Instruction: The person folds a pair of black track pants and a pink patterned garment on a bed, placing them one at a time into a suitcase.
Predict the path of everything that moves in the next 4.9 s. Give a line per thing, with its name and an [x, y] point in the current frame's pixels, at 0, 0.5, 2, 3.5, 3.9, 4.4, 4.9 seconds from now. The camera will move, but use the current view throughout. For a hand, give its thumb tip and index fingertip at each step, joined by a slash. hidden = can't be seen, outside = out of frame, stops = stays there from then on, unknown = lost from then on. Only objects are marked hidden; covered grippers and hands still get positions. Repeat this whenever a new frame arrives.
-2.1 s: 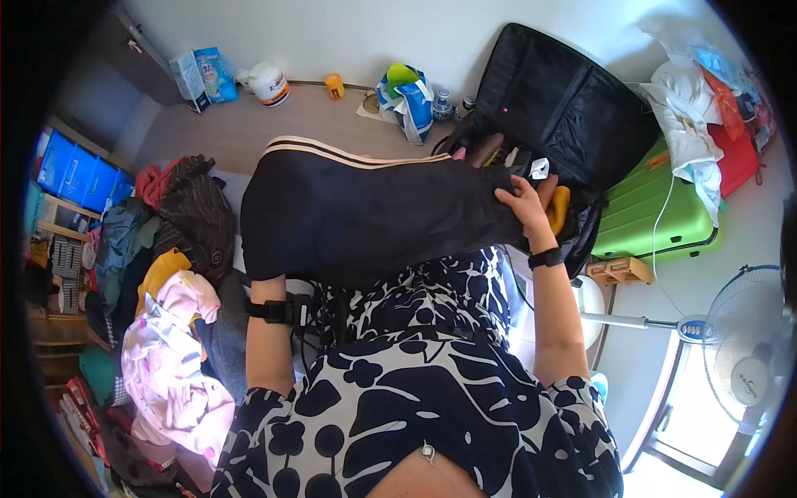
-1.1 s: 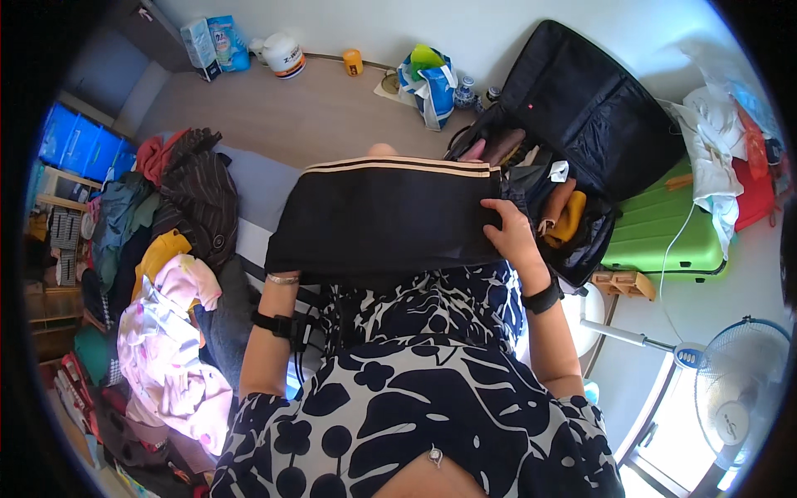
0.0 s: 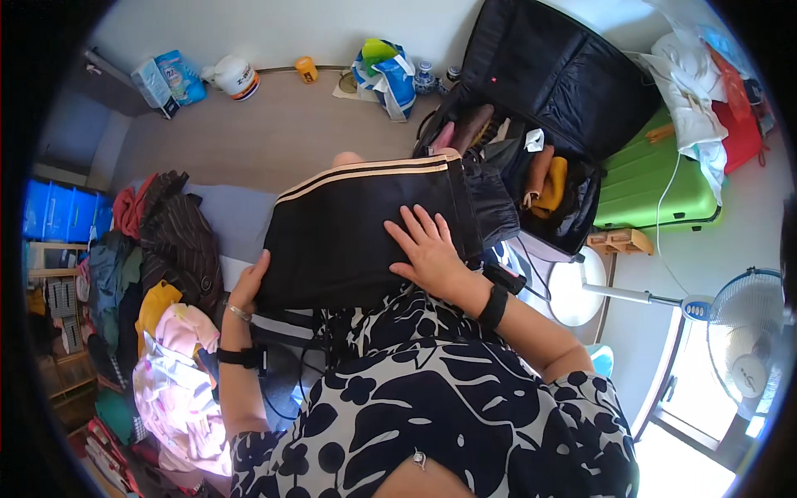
black track pants with beige stripes: [374, 233] [338, 222] [378, 228] [372, 214] [424, 202] [435, 214] [434, 163]
left hand: [264, 251]/[273, 256] [223, 236]/[221, 214] [328, 288]/[323, 273] [306, 243]/[303, 201] [454, 277]/[460, 218] [407, 205]/[378, 174] [386, 179]/[375, 156]
right hand: [395, 265]/[390, 221] [348, 294]/[326, 245] [314, 166]/[316, 153] [326, 229]/[338, 185] [474, 180]/[445, 184] [464, 203]/[484, 182] [447, 157]/[455, 136]

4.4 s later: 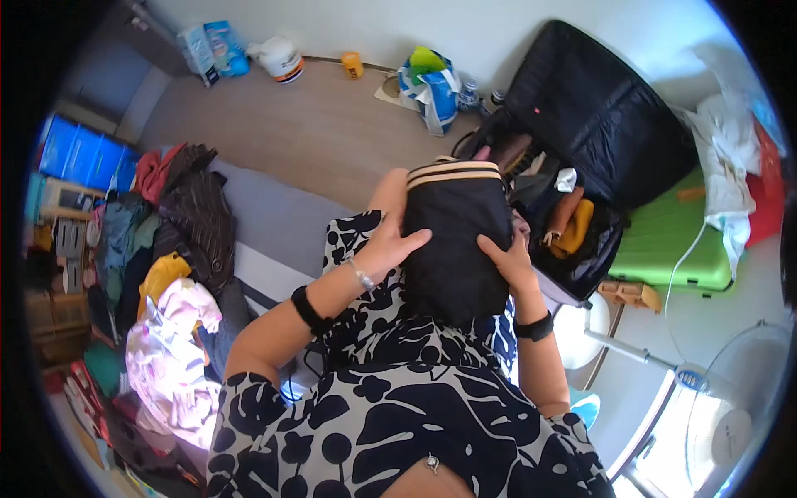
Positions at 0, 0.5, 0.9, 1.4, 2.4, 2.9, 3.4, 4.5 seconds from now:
black track pants with beige stripes: [456, 239] [465, 188] [245, 275] outside outside stops
pink patterned pajama top: [164, 355] [164, 355] [164, 355] [164, 355] [164, 355] [156, 371] [251, 335] [241, 189]
left hand: [430, 230]/[407, 191] [414, 204]/[407, 175] [214, 346]/[187, 322] outside [179, 339]/[149, 342] [143, 329]/[137, 333] [380, 329]/[381, 312] [279, 276]/[257, 252]
right hand: [486, 236]/[510, 218] [479, 191]/[490, 169] [325, 218]/[310, 193] [349, 209]/[341, 199] [385, 240]/[379, 232] [364, 233]/[362, 227] [270, 291]/[250, 282] [186, 73]/outside

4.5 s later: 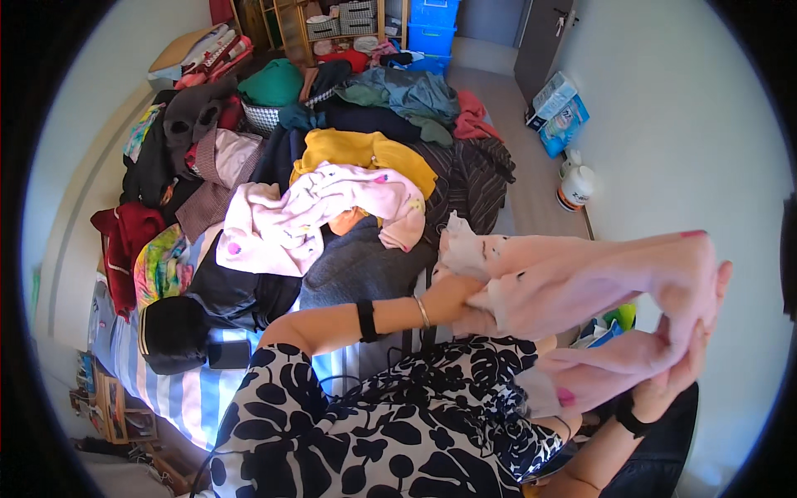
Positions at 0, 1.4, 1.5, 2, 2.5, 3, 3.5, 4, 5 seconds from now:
pink patterned pajama top: [585, 286] [582, 143] [596, 121] [421, 252] [412, 254] [422, 244] [403, 257] [441, 229] [403, 273]
left hand: [472, 304]/[486, 278] outside outside [309, 257]/[307, 246] [310, 232]/[321, 220] [314, 217]/[318, 209] [277, 210]/[268, 219] [399, 112]/[393, 113] [319, 291]/[329, 279]
right hand: [704, 319]/[716, 264] [767, 267]/[761, 246] [758, 278]/[764, 250] [582, 328]/[573, 318] [459, 356]/[457, 337] [431, 330]/[429, 312] [420, 366]/[415, 339] [537, 260]/[532, 252] [475, 384]/[470, 361]

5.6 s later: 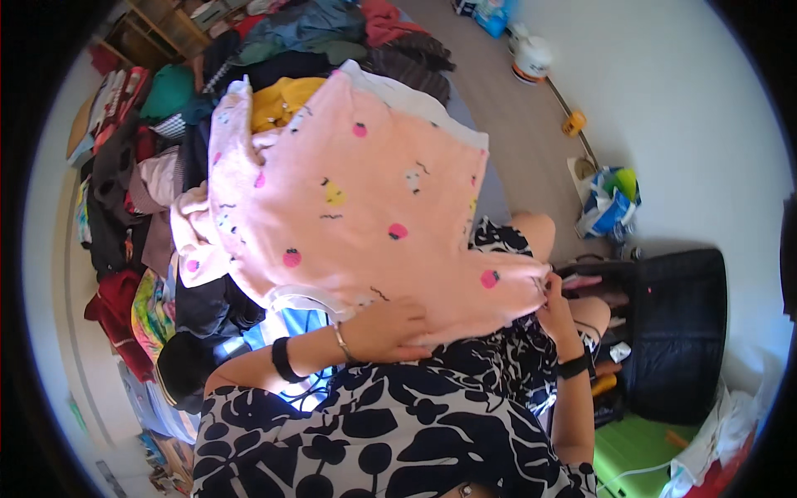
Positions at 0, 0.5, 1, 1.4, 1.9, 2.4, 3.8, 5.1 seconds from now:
pink patterned pajama top: [361, 205] [352, 211] [330, 213] [336, 202] [351, 194] [361, 205] [360, 212] [352, 217]
left hand: [424, 348]/[428, 326] [424, 342]/[421, 334] [429, 354]/[432, 340] [421, 353]/[428, 344] [223, 132]/[225, 145] [324, 218]/[329, 202] [248, 233]/[248, 216] [248, 228]/[252, 216]
right hand: [534, 300]/[546, 271] [566, 278]/[568, 273] [373, 242]/[349, 218] [409, 311]/[394, 277] [403, 309]/[396, 280] [410, 282]/[400, 249] [417, 231]/[405, 217] [403, 321]/[385, 288]

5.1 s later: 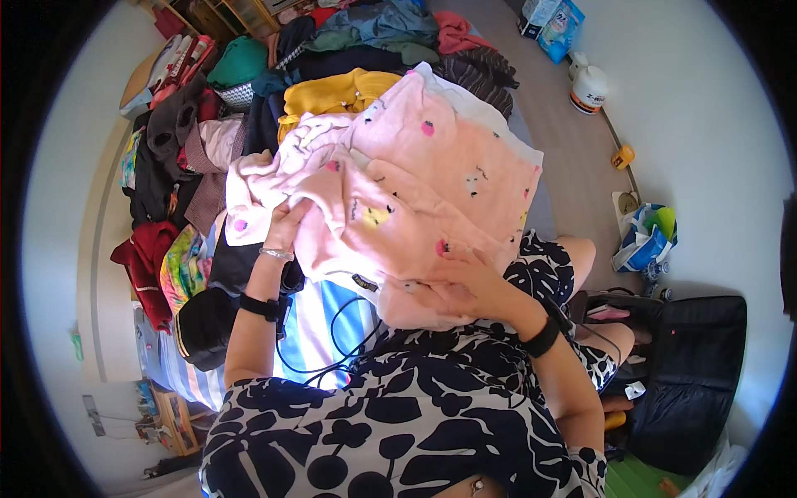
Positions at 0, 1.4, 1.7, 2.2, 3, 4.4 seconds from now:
pink patterned pajama top: [411, 205] [482, 214] [485, 209] [479, 225] [516, 166] [486, 184]
pink patterned pajama pants: [276, 172] [276, 172] [276, 172] [276, 172] [276, 172] [298, 168]
left hand: [306, 199]/[311, 190] [451, 313]/[472, 294] [446, 319]/[474, 302] [446, 333]/[474, 306] [429, 80]/[460, 104] [313, 196]/[299, 153]
right hand: [442, 312]/[432, 277] [504, 203]/[505, 187] [517, 180]/[518, 149] [520, 219]/[518, 189] [532, 182]/[524, 185] [476, 243]/[487, 197]

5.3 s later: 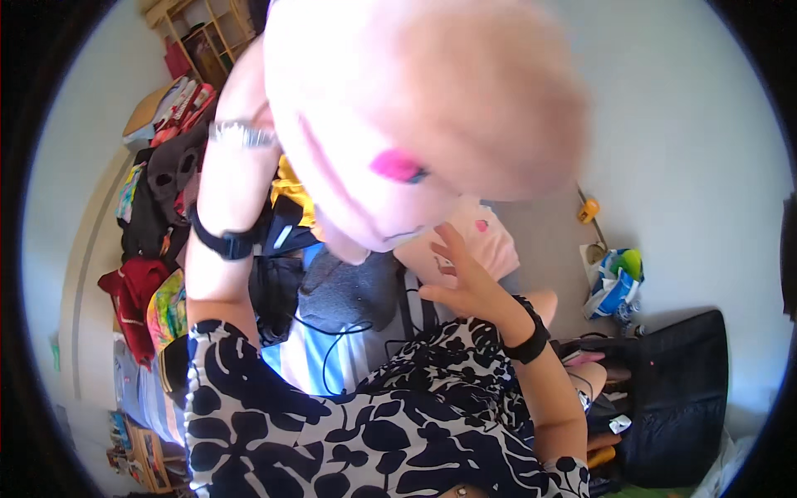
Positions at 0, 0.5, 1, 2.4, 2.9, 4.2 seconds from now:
pink patterned pajama pants: [411, 118] [708, 183] [713, 399] [752, 318] [729, 308] [749, 275]
left hand: [313, 81]/[336, 79] [650, 59]/[659, 74] [698, 283]/[691, 286] [777, 187]/[780, 229] [670, 192]/[664, 219] [743, 178]/[738, 179]
right hand: [423, 291]/[435, 229] [751, 301]/[739, 190] [755, 353]/[780, 318] unknown

